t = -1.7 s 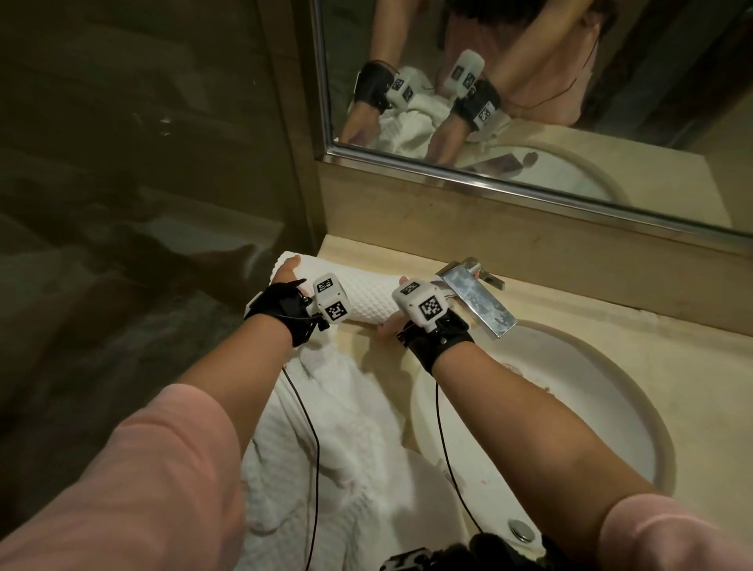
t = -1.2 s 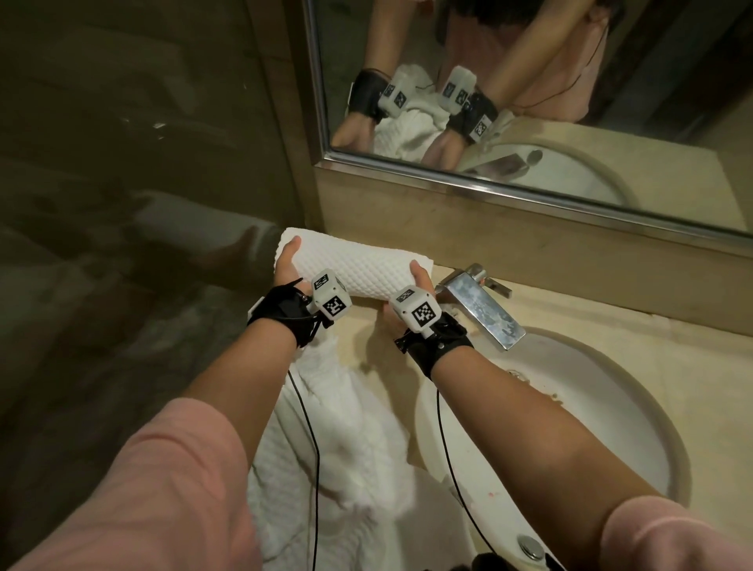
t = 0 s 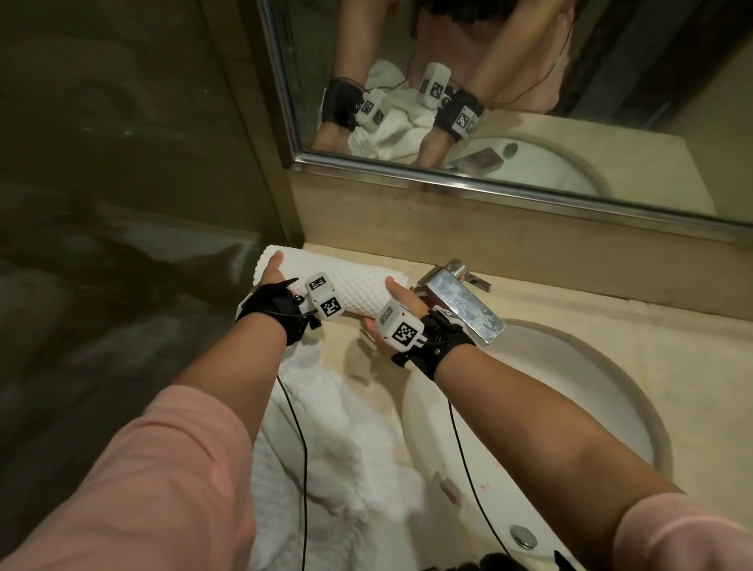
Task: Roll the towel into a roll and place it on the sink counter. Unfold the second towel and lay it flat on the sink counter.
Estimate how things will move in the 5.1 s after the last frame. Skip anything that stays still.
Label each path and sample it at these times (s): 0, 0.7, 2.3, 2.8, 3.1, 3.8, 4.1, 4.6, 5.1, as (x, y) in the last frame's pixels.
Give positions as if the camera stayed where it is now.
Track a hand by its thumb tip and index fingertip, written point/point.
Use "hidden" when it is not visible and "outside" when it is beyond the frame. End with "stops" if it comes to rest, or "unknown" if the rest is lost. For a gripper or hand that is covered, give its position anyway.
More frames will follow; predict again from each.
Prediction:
rolled white textured towel: (335, 278) (333, 284) (332, 281) (328, 296) stops
white towel with embossed flower: (353, 477) (353, 477) (353, 477) (353, 477) (353, 477) (353, 477) (353, 477) (330, 485) (321, 504)
left hand: (288, 248)/(283, 279) (285, 251)/(290, 283) (287, 263)/(296, 288) (280, 320)/(278, 318) (285, 352)/(272, 352) (283, 403)/(280, 380) (284, 403)/(260, 415) (235, 408)/(228, 410) (213, 473)/(255, 409)
right hand: (377, 280)/(372, 299) (379, 281)/(383, 307) (386, 287)/(377, 304) (349, 344)/(352, 348) (318, 402)/(331, 396) (311, 456)/(330, 443) (317, 455)/(337, 449) (308, 418)/(328, 421) (264, 389)/(303, 374)

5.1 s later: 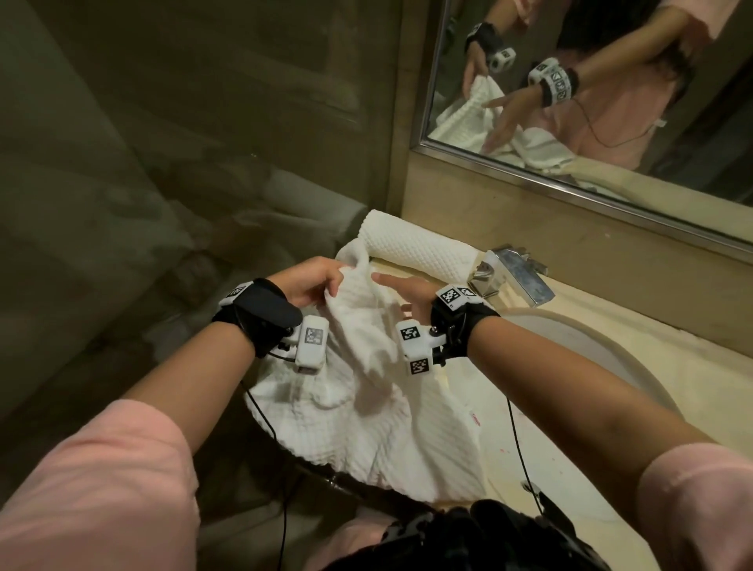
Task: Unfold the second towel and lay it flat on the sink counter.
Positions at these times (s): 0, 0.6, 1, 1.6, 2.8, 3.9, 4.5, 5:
white towel with embossed flower: (376, 383) (386, 371) (419, 380) (582, 532) outside hidden hidden outside
left hand: (333, 300)/(358, 287) (359, 296)/(401, 263) (404, 306)/(435, 270) (694, 534)/(685, 491) unknown
right hand: (368, 274)/(387, 289) (402, 273)/(389, 283) unknown

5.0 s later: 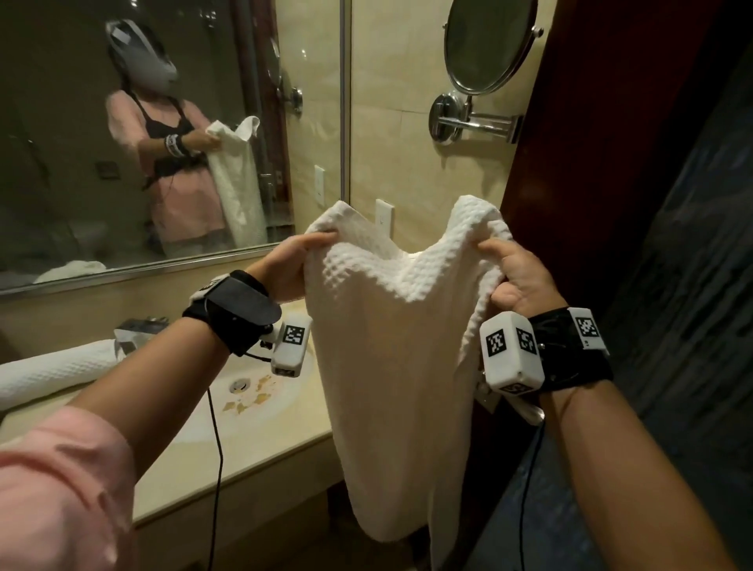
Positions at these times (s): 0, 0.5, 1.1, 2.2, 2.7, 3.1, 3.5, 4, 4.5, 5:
white towel with embossed flower: (400, 371) (363, 365) (363, 379) (337, 386) (349, 402) (340, 397) (332, 405) (326, 411) (332, 393) (326, 392)
left hand: (339, 240)/(356, 247) (289, 205)/(319, 216) (260, 233)/(269, 221) (254, 223)/(257, 200) (249, 242)/(260, 240) (237, 267)/(217, 247) (216, 270)/(224, 253) (175, 271)/(183, 250) (176, 261)/(173, 247) (169, 252)/(171, 257)
right hand: (468, 247)/(466, 240) (441, 249)/(439, 252) (449, 263)/(456, 268) (433, 261)/(458, 289) (453, 255)/(474, 269) (453, 244)/(477, 248) (455, 254)/(478, 252) (459, 280)/(472, 268) (467, 272)/(469, 275) (463, 265)/(464, 263)

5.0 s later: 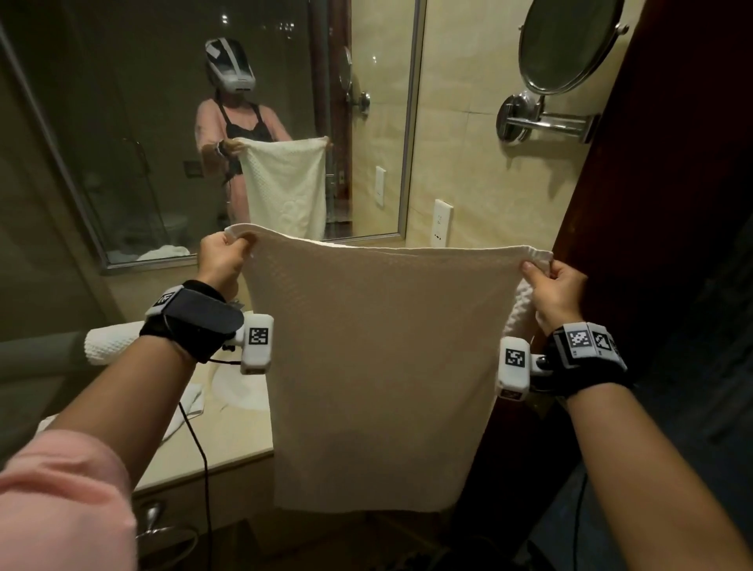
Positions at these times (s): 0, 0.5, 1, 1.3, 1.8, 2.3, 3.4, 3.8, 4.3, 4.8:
white towel with embossed flower: (379, 374) (360, 367) (352, 377) (333, 375) (328, 340) (362, 324) (343, 339) (345, 353) (349, 360) (348, 365)
left hand: (254, 237)/(255, 241) (214, 221)/(215, 227) (202, 237)/(210, 253) (189, 231)/(196, 245) (209, 223)/(213, 236) (242, 210)/(250, 219) (254, 276)/(257, 282) (262, 297)/(261, 303) (265, 308)/(259, 310) (286, 312)/(276, 311)
right hand: (523, 265)/(524, 263) (524, 245)/(519, 263) (514, 237)/(511, 266) (495, 229)/(489, 258) (469, 207)/(464, 230) (451, 188)/(449, 206) (392, 245)/(397, 254) (385, 265)/(390, 277) (383, 278)/(386, 284) (387, 300)/(389, 298)

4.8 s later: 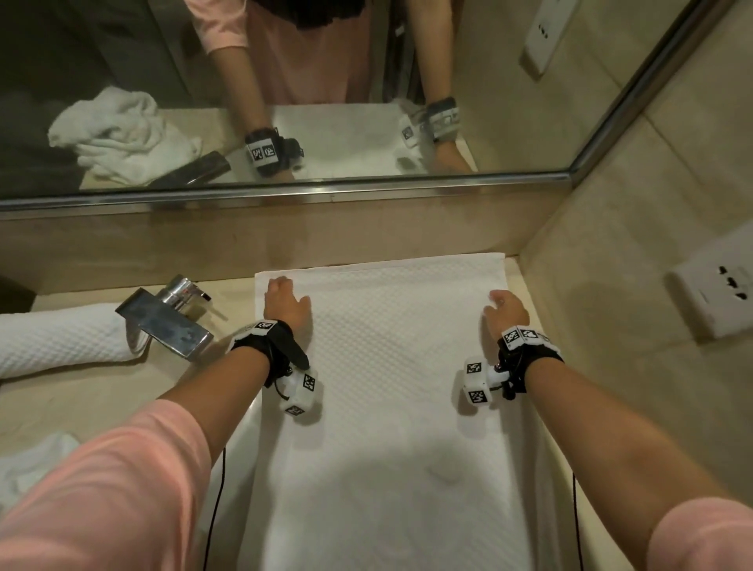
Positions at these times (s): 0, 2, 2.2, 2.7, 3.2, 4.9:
white towel with embossed flower: (398, 430) (406, 502) (402, 465) (416, 527) (420, 529) (417, 482)
left hand: (303, 295)/(288, 282) outside (268, 568)/(235, 548) outside outside unknown
right hand: (492, 307)/(493, 295) outside outside outside outside outside/(585, 545)

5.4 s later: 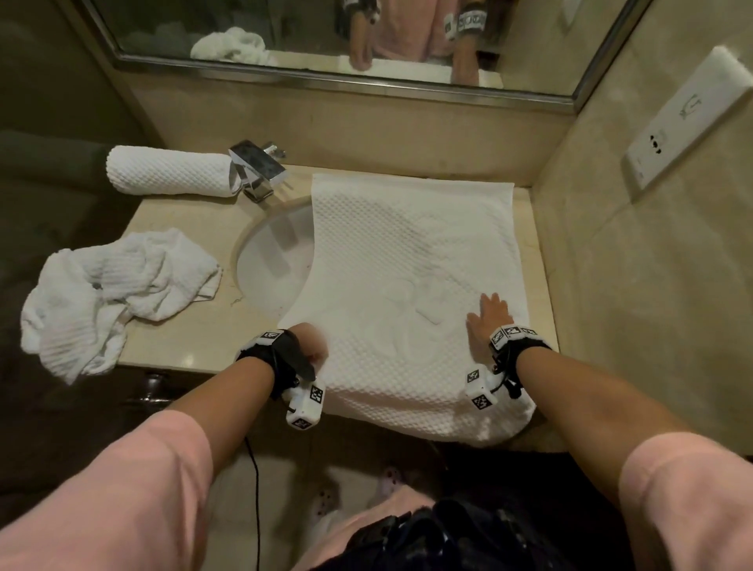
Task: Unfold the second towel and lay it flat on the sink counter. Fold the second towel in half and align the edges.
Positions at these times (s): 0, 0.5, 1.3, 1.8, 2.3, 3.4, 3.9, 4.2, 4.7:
white towel with embossed flower: (414, 304) (420, 299) (406, 306) (398, 298) (394, 292) (399, 299) (394, 285) stops
left hand: (322, 357)/(321, 356) (328, 331)/(327, 334) unknown
right hand: (471, 314)/(485, 295) (480, 287)/(499, 274) (475, 218)/(493, 212) (467, 216)/(474, 215) (469, 281)/(471, 277) (481, 382)/(509, 382) (369, 299)/(368, 305) (307, 297)/(297, 299) (296, 314)/(292, 316)

